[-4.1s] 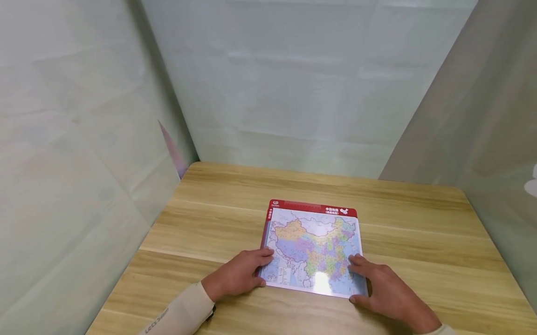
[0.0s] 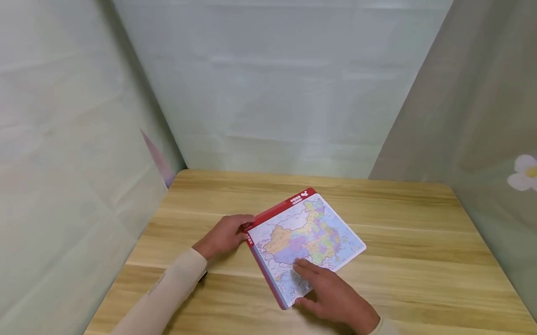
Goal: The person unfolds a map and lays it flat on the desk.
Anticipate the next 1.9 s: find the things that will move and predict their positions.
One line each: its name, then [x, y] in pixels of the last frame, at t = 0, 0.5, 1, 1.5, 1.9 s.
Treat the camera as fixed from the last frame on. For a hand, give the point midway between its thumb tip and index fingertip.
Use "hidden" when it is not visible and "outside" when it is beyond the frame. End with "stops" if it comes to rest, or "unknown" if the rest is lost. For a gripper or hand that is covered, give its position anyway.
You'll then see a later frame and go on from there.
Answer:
right hand: [286, 285] [275, 293] [275, 296] [275, 292] [275, 286]

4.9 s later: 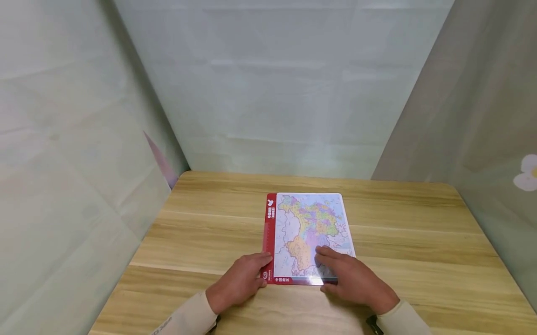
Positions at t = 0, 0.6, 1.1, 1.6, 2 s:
right hand: [310, 273] [282, 272] [274, 273] [277, 278] [276, 279]

